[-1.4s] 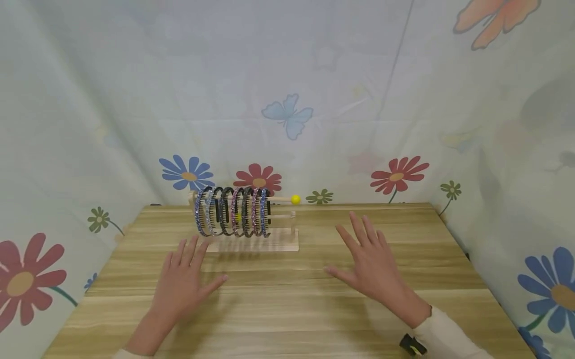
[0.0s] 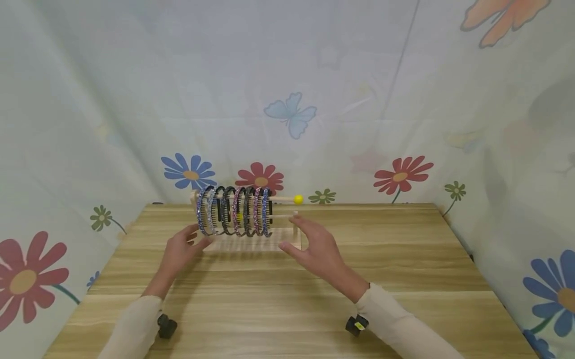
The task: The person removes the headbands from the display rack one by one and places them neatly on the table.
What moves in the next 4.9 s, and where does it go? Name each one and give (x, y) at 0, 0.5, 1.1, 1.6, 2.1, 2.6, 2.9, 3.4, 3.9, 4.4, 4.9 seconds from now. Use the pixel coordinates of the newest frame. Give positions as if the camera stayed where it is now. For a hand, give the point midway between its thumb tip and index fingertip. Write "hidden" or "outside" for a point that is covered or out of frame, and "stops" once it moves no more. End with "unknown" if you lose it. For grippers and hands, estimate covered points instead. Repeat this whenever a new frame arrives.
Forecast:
blue rhinestone headband: (266, 209) (266, 209) (266, 209) (266, 209) (266, 209) (270, 208) (276, 206) (281, 201) (286, 196) (290, 192) (297, 187)
left hand: (203, 229) (208, 230) (209, 235) (209, 241) stops
right hand: (279, 230) (268, 228) (262, 226) (260, 227) (259, 227) (265, 227) (269, 225) (275, 221) (278, 218) (281, 214) (288, 209)

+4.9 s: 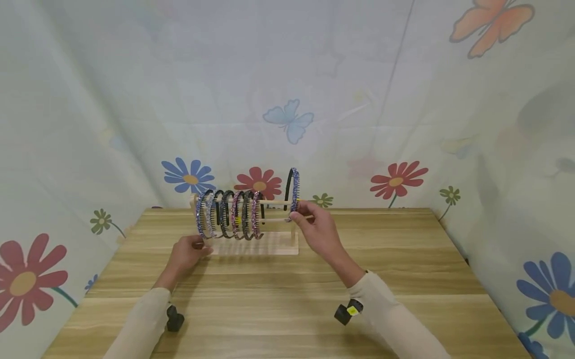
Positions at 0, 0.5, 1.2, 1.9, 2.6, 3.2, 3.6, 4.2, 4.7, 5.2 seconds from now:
blue rhinestone headband: (295, 190) (306, 187) (335, 188) (374, 189) (406, 199) (419, 213) (424, 222) (430, 230) (430, 236) (429, 238)
right hand: (285, 212) (295, 207) (320, 206) (354, 202) (380, 207) (392, 215) (397, 222) (402, 228) (401, 231) (399, 231)

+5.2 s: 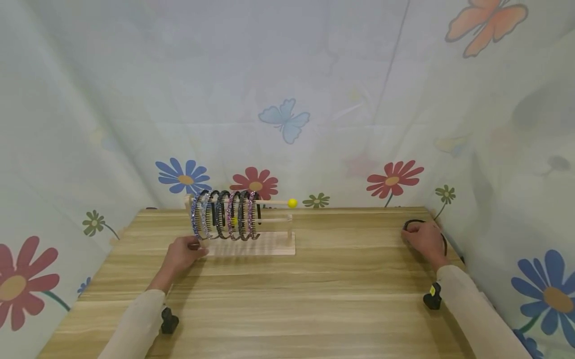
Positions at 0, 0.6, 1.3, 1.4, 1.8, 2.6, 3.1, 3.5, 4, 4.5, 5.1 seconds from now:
pink rhinestone headband: (252, 214) (252, 214) (252, 214) (252, 214) (252, 214) (252, 214) (252, 214) (252, 214) (252, 213) (253, 212) (267, 207)
right hand: (396, 231) (395, 232) (376, 206) (370, 205) (349, 202) (288, 219) (260, 227) (250, 228) (245, 231) (249, 231) (260, 225)

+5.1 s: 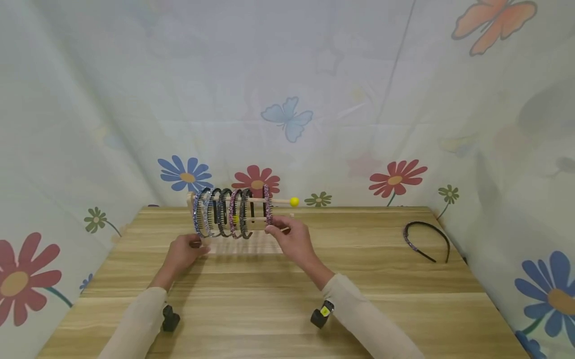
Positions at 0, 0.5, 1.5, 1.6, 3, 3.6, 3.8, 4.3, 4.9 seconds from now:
pink rhinestone headband: (269, 205) (275, 202) (284, 193) (286, 193) (320, 188) (345, 195) (352, 199) (368, 210) (379, 223)
right hand: (262, 224) (267, 222) (275, 213) (277, 212) (305, 202) (322, 204) (328, 206) (340, 210) (350, 218)

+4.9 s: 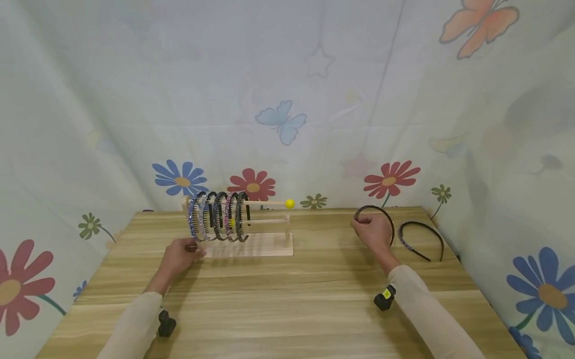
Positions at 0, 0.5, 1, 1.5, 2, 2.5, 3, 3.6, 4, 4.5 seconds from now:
pink rhinestone headband: (374, 223) (378, 230) (377, 233) (376, 234) (375, 236) stops
right hand: (346, 219) (350, 225) (351, 227) (349, 227) (347, 232) (346, 230) (345, 213) (323, 208) (297, 214) (258, 228)

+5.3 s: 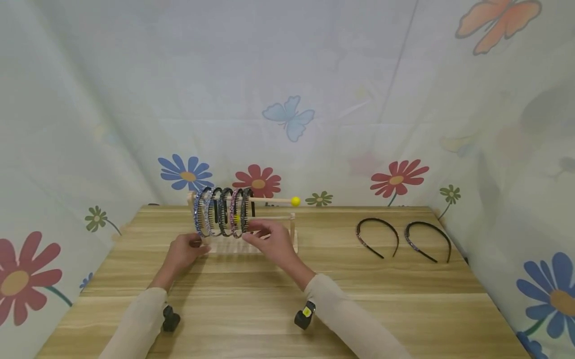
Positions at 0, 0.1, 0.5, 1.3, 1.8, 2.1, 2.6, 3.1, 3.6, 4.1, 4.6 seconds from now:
dark gray rhinestone headband: (245, 211) (245, 211) (245, 211) (253, 207) (263, 201) (266, 199) (271, 196) (277, 190) (289, 185) (300, 186) (310, 194)
right hand: (240, 228) (239, 228) (238, 228) (246, 225) (255, 220) (258, 219) (262, 216) (268, 210) (280, 204) (290, 201) (298, 203)

